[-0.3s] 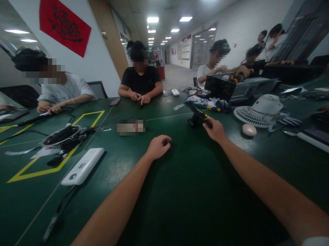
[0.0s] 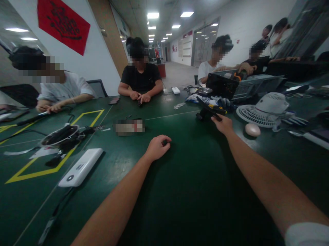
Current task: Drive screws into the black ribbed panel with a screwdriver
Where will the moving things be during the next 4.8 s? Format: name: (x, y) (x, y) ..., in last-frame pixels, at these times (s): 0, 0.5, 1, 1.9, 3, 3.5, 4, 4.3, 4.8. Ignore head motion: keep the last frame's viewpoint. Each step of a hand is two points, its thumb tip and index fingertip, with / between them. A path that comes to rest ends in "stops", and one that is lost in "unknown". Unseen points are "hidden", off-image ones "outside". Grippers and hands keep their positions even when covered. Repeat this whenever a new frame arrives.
black ribbed panel: (209, 109) (208, 113) (212, 119) (160, 126) (149, 136) (144, 147) (144, 162) (146, 172) (157, 179)
small black plastic bracket: (202, 115) (186, 129) (186, 129) (186, 129) (186, 129) (186, 129) (186, 129) (182, 131) (174, 135)
left hand: (169, 144)/(172, 142) (169, 144)/(172, 142) (170, 142)/(172, 140) (163, 133)/(160, 129) (156, 129)/(162, 134) unknown
right hand: (212, 118)/(212, 116) (211, 119)/(211, 121) (218, 117)/(215, 118) (166, 139)/(165, 125) (170, 142)/(173, 122) (156, 140)/(161, 126) (155, 148)/(155, 138) (165, 140)/(165, 130) (165, 136)/(170, 129)

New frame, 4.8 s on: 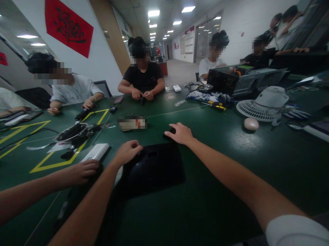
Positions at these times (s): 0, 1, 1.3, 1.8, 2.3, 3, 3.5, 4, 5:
small black plastic bracket: (173, 131) (167, 138) (167, 138) (167, 138) (167, 138) (168, 136) (160, 132) (156, 147) (156, 154)
left hand: (142, 147)/(138, 151) (148, 146)/(145, 152) (149, 146)/(146, 152) (149, 146)/(147, 152) (148, 145)/(145, 151) (162, 142)/(166, 134) (157, 129)/(157, 131) (152, 142)/(150, 144) (148, 135)/(150, 140)

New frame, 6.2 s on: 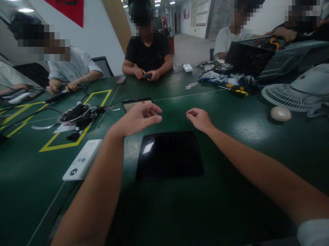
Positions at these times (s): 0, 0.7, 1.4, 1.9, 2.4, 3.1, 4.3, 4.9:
black ribbed panel: (170, 155) (170, 155) (172, 141) (170, 124) (162, 125) (164, 128) (170, 129) (170, 130)
left hand: (163, 120)/(162, 115) (175, 142)/(176, 143) (157, 124)/(156, 125) (159, 117)/(162, 116) (145, 117)/(148, 122) (155, 122)/(148, 119) (157, 125)/(153, 124) (157, 125)/(153, 124)
right hand: (187, 115)/(185, 115) (185, 117)/(184, 117) (186, 114)/(181, 113) (180, 121)/(171, 111) (174, 123)/(165, 114) (172, 119)/(166, 119) (172, 120)/(171, 118) (170, 122)/(167, 121)

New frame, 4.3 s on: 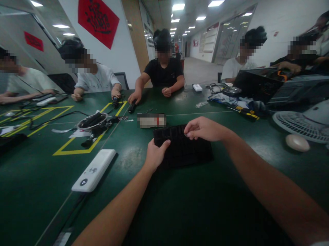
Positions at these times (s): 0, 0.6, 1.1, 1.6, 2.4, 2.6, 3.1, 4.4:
black ribbed panel: (182, 146) (183, 147) (182, 146) (183, 146) (178, 143) (177, 143) (182, 143) (179, 140)
yellow and black screwdriver: (243, 112) (243, 112) (243, 112) (243, 112) (243, 112) (243, 112) (242, 117) (201, 127)
small silver screw: (186, 135) (182, 137) hidden hidden (178, 135) (176, 136) (179, 136) (179, 132)
right hand: (187, 138)/(185, 135) (184, 139)/(182, 138) (183, 138)/(181, 138) (182, 137)/(182, 138) (232, 120)/(234, 114) (240, 116)/(251, 108) (240, 117)/(240, 117) (208, 128)/(201, 127)

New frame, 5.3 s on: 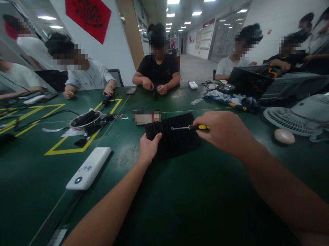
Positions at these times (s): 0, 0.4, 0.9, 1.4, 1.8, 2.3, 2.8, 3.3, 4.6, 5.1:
black ribbed panel: (173, 136) (172, 136) (172, 136) (172, 135) (173, 136) (172, 136) (172, 136) (173, 136) (174, 135) (187, 122)
yellow and black screwdriver: (192, 127) (191, 129) (191, 126) (192, 125) (194, 126) (197, 124) (194, 126) (194, 125) (194, 125) (205, 112)
small silver screw: (172, 128) (172, 128) (172, 128) (173, 128) (174, 129) (172, 128) (173, 129) (173, 129) (175, 128) (189, 115)
left hand: (161, 133)/(157, 132) (162, 133)/(157, 132) (162, 134)/(156, 132) (162, 134)/(157, 133) (162, 134)/(157, 132) (162, 134)/(157, 132) (162, 133)/(157, 132) (162, 134)/(157, 132) (164, 133)/(159, 131) (177, 121)/(171, 116)
right hand: (198, 129)/(194, 128) (197, 130)/(192, 130) (197, 128)/(192, 128) (197, 126)/(193, 125) (196, 126)/(196, 129) (204, 124)/(199, 123) (198, 125)/(195, 125) (197, 126)/(195, 125) (197, 124)/(194, 124) (207, 111)/(205, 112)

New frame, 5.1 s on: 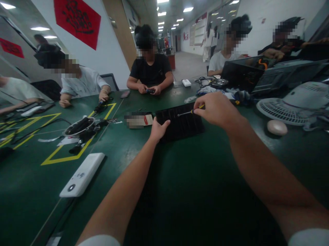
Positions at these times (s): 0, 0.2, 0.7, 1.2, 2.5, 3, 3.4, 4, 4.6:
black ribbed panel: (179, 122) (179, 122) (180, 122) (180, 122) (179, 125) (180, 130) stops
left hand: (170, 121)/(163, 117) (172, 122)/(163, 116) (171, 121)/(166, 118) (170, 121)/(166, 118) (170, 124)/(165, 120) (170, 128)/(164, 124) stops
right hand: (195, 110)/(193, 111) (196, 112)/(193, 111) (202, 111)/(195, 110) (201, 110)/(194, 109) (205, 110)/(197, 109) (205, 115)/(197, 115) (204, 116)/(197, 116) (204, 115)/(197, 115) (201, 114)/(199, 113)

